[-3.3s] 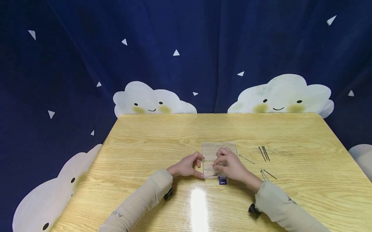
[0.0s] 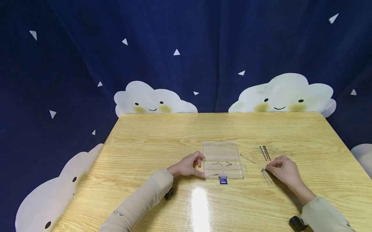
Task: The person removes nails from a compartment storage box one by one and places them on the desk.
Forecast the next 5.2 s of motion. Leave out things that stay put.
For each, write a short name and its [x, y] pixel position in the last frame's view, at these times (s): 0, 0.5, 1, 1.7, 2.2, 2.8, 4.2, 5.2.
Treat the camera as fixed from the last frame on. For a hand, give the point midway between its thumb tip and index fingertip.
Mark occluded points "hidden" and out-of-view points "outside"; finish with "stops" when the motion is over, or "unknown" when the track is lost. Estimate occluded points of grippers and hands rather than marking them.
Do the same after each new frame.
right hand: [268, 168] [257, 165] [241, 160] [224, 163] [213, 168] [210, 174] [207, 174] [207, 173]

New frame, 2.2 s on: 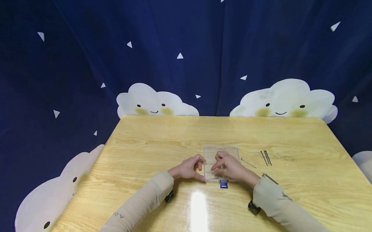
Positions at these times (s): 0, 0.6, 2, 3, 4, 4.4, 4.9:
long thin metal nail: [213, 179] hidden [212, 178] [212, 175] [217, 167] [221, 166] [232, 166]
right hand: [214, 172] [211, 177] [208, 177] [207, 177] [212, 166] [217, 164] [227, 164]

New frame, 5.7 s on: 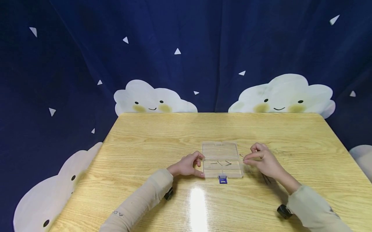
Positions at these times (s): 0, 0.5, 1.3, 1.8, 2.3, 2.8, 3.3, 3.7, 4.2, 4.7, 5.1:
long thin metal nail: [249, 163] [259, 169] [268, 176] stops
right hand: [246, 161] [255, 165] [265, 169] [265, 170] [260, 165] [247, 162] [236, 162] [233, 163] stops

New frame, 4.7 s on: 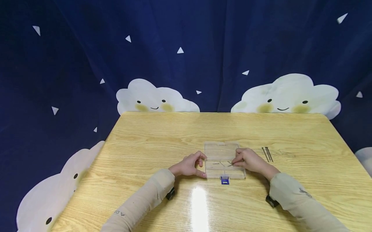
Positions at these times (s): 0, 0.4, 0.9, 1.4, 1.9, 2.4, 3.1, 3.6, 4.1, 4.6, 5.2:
short dark nail: [230, 162] [230, 163] [232, 162] [236, 163] [244, 160] [249, 156] [251, 151] [250, 150] [253, 152] hidden hidden
right hand: [234, 165] [233, 164] [234, 165] [237, 163] [246, 160] [251, 156] [254, 151] [255, 151] [254, 152] [251, 156] [244, 157]

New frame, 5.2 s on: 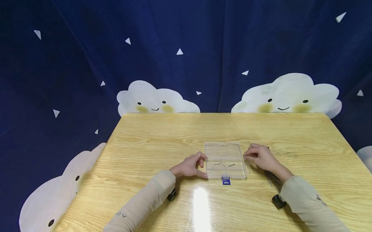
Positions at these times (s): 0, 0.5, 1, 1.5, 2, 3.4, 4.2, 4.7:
short dark nail: [232, 165] [232, 165] [232, 165] [232, 165] [233, 165] [234, 165] [235, 164] [243, 160]
right hand: [245, 157] [238, 161] [236, 164] [236, 164] [236, 165] [236, 165] [239, 161] [245, 158]

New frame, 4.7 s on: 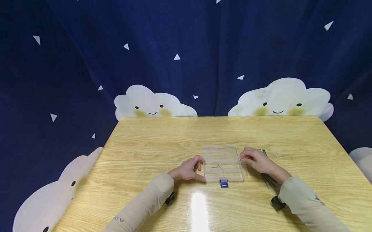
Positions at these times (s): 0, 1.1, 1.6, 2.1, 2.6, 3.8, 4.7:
short dark nail: [239, 162] [248, 150] [247, 151] [250, 153] [250, 155] hidden [250, 154]
right hand: [242, 160] [253, 148] [253, 150] [254, 152] [256, 150] [236, 158] [224, 167]

